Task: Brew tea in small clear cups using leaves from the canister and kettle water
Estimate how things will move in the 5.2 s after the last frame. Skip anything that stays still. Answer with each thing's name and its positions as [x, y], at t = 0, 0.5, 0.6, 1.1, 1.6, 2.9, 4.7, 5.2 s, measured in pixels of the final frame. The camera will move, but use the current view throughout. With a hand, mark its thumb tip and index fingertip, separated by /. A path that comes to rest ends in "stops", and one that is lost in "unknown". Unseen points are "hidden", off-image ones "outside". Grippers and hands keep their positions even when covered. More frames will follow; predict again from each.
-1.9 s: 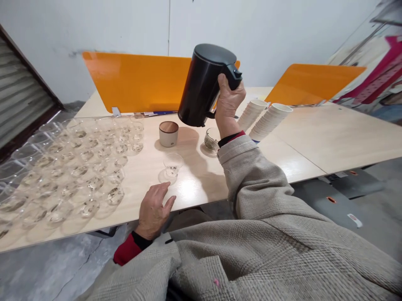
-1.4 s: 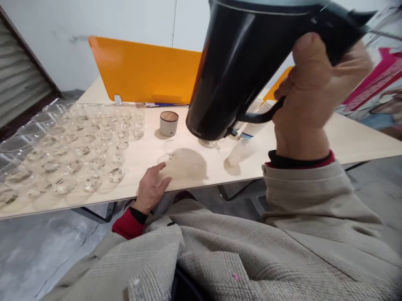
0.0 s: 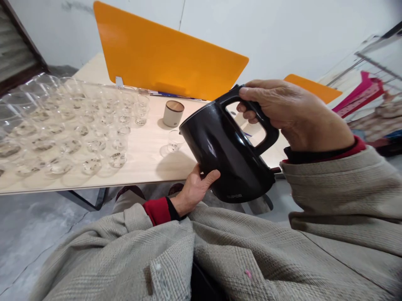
black electric kettle: [227, 152] [225, 151] [224, 151] [223, 149] [222, 148] [223, 150] [203, 84] [199, 94]
left hand: [222, 167]/[215, 163] [219, 166]/[214, 162] [219, 165]/[214, 163] [217, 164]/[213, 162] [217, 163]/[213, 160] [217, 164]/[213, 161] [157, 154]/[154, 148] [157, 155]/[155, 148]
right hand: [237, 96]/[243, 104] [231, 97]/[235, 104] [229, 97]/[234, 104] [228, 96]/[234, 104] [226, 97]/[233, 104] [227, 97]/[232, 106] [229, 63]/[223, 71] [224, 76]/[222, 82]

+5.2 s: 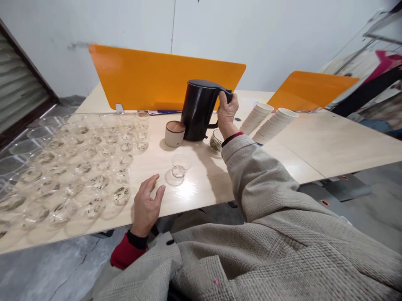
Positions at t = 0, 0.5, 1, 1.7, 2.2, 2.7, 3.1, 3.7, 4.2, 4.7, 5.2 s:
left hand: [163, 186]/[160, 176] [162, 184]/[160, 176] [170, 179]/[158, 161] [173, 179]/[164, 165] stops
right hand: [223, 90]/[222, 95] [232, 86]/[227, 89] [195, 167]/[194, 155] [187, 175]/[186, 161] stops

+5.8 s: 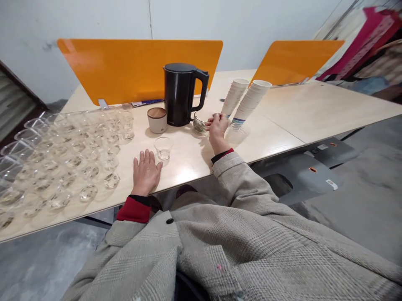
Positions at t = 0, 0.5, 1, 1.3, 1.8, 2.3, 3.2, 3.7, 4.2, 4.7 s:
small gold spoon: [209, 121] [198, 117] [165, 149] [165, 147] [166, 148] [194, 117] [210, 121] stops
right hand: [216, 113]/[214, 115] [224, 111]/[213, 117] [171, 132]/[170, 141] [171, 133]/[171, 143] [171, 133]/[171, 143] [218, 109]/[208, 116] unknown

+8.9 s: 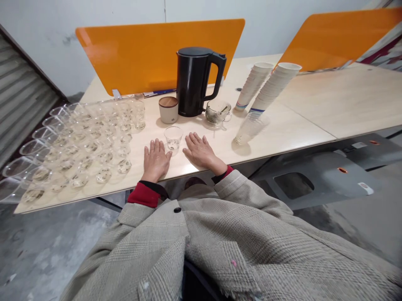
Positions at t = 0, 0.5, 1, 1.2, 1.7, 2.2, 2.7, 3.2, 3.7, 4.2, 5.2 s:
clear plastic cup with tea leaves: [173, 139] [173, 139] [173, 139] [173, 139] [173, 139] [173, 139] [173, 139] [173, 139] [173, 139] [173, 140] [146, 134]
left hand: [169, 151]/[161, 141] [169, 151]/[161, 142] [169, 151]/[161, 141] [169, 151]/[161, 141] [169, 151]/[161, 141] [169, 151]/[161, 142] [168, 151]/[161, 142] [168, 151]/[161, 142] [168, 151]/[161, 142] [166, 157]/[160, 147] [170, 163]/[165, 153]

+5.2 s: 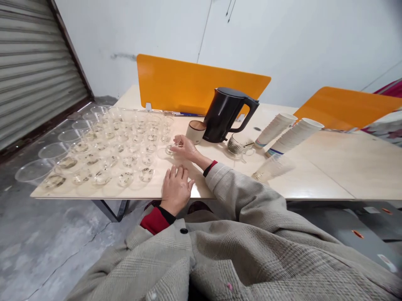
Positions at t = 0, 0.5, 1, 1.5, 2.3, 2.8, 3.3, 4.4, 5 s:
empty clear plastic cup: [276, 166] [276, 166] [276, 166] [276, 166] [276, 165] [280, 165] [307, 155] [201, 153] [201, 153]
right hand: [170, 149]/[173, 141] [166, 148]/[169, 142] [174, 152]/[177, 142] [286, 156]/[283, 152] [285, 164]/[280, 166] [289, 165]/[281, 166] [304, 155]/[293, 156] [203, 154]/[200, 159] [211, 128]/[213, 120]

